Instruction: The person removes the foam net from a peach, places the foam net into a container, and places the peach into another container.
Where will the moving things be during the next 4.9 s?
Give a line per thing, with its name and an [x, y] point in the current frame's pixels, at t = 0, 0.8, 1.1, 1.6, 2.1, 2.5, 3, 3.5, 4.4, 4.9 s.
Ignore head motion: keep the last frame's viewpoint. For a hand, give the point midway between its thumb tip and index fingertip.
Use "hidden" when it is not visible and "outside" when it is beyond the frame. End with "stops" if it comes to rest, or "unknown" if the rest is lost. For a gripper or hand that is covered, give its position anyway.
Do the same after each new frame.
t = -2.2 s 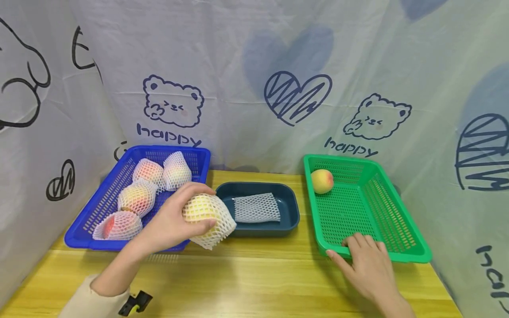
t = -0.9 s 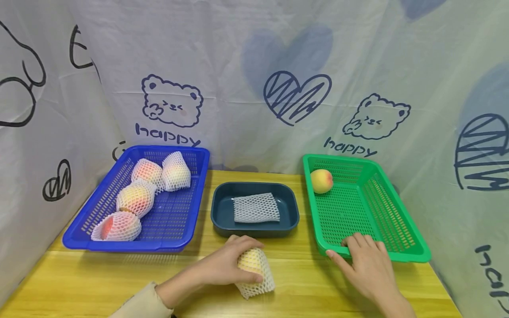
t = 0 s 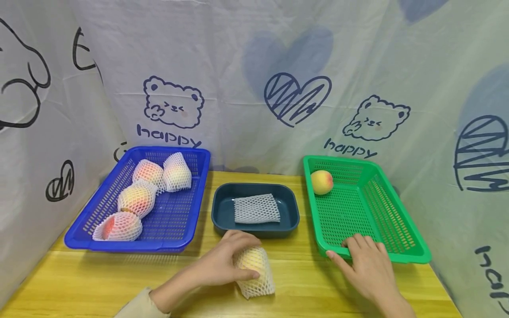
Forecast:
left hand: [258, 253] [195, 220] [169, 230] [160, 240] stops
right hand: [330, 246] [330, 247] [330, 247] [330, 246] [329, 246] [325, 238] [298, 229] [264, 241] [239, 255] [240, 257]

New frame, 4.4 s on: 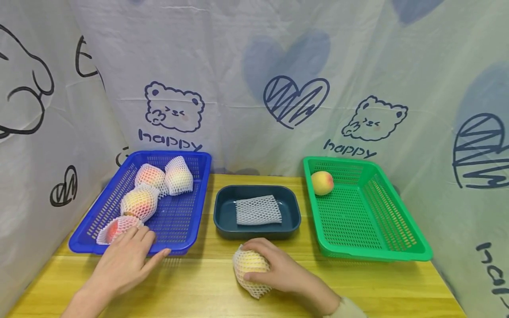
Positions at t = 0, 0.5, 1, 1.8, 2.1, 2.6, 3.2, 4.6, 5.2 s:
yellow peach: [254, 268] [255, 269] [264, 258] [270, 225] [264, 223] [256, 223] [254, 221] [238, 201] [245, 204]
white foam net: [252, 270] [253, 272] [262, 260] [268, 222] [262, 221] [255, 222] [253, 219] [241, 201] [246, 204]
left hand: [165, 245] [165, 245] [165, 244] [218, 205] [243, 204] [257, 211] [255, 210] [231, 192] [237, 196]
right hand: [242, 256] [243, 258] [251, 249] [259, 224] [253, 221] [246, 222] [245, 222] [269, 206] [266, 203]

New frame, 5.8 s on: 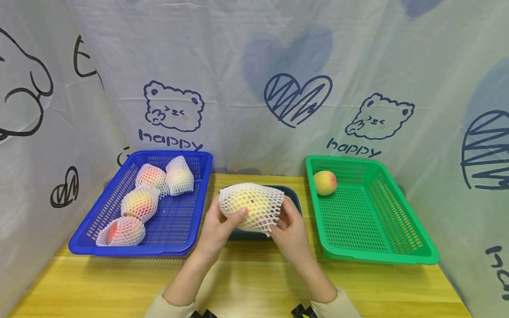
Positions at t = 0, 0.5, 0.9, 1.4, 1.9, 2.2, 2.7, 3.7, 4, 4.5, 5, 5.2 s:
yellow peach: [250, 208] [254, 210] [254, 210] [255, 210] [257, 209] [258, 208] [259, 208] [262, 208] [265, 207] [276, 202] [323, 192] [345, 185]
white foam net: [251, 208] [255, 210] [256, 210] [257, 210] [256, 209] [255, 208] [253, 207] [246, 207] [240, 205] [234, 201] [246, 200] [251, 201]
left hand: [241, 199] [246, 202] [246, 202] [246, 202] [246, 200] [245, 200] [242, 199] [236, 200] [230, 197] [224, 194] [235, 193] [240, 194]
right hand: [263, 205] [262, 210] [262, 210] [264, 210] [266, 208] [267, 206] [268, 205] [269, 203] [268, 202] [280, 199] [324, 191] [342, 181]

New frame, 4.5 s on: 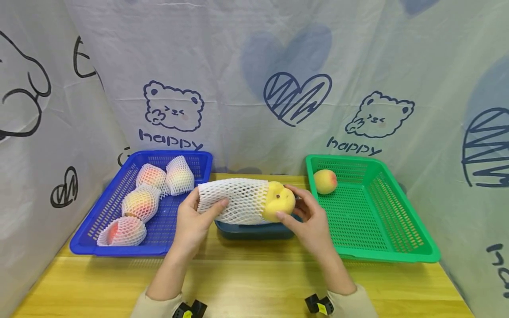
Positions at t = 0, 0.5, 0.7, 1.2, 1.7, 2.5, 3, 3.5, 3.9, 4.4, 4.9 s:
yellow peach: [276, 201] [323, 192] [345, 184] [364, 165] [353, 174] [348, 185] [350, 185] [359, 186] stops
white foam net: [234, 201] [246, 200] [250, 200] [251, 206] [252, 211] [250, 213] [251, 211] [250, 206] stops
left hand: [224, 194] [236, 192] [241, 193] [240, 195] [239, 196] [249, 208] [247, 201] [243, 198] [223, 195] [177, 198] [148, 204]
right hand: [280, 198] [325, 190] [343, 180] [360, 160] [350, 168] [347, 178] [350, 174] [349, 166] [348, 189] [341, 226] [338, 244]

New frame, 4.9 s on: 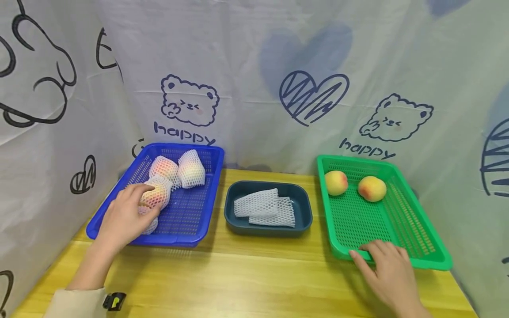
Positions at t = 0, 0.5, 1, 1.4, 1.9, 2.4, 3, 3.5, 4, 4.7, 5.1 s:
reddish peach in white foam net: [137, 222] [138, 221] [143, 222] [145, 223] [145, 223] [141, 215] [145, 207] [164, 205] [192, 212] [232, 234] [253, 253]
left hand: [161, 196] [156, 204] [158, 210] [160, 217] [160, 218] [157, 204] [157, 194] [173, 192] [200, 199] [243, 224] [263, 244]

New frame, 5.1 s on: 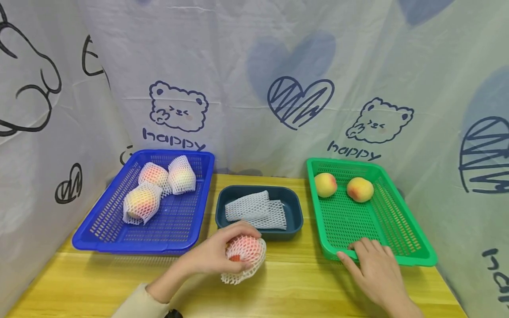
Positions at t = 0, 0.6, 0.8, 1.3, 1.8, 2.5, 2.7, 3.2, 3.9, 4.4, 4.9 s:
reddish peach in white foam net: [244, 256] [253, 267] [256, 270] [254, 262] stops
right hand: [337, 248] [336, 249] [336, 249] [337, 249] [336, 248] [337, 248] [337, 248] [337, 248] [336, 248] [337, 240] [321, 227]

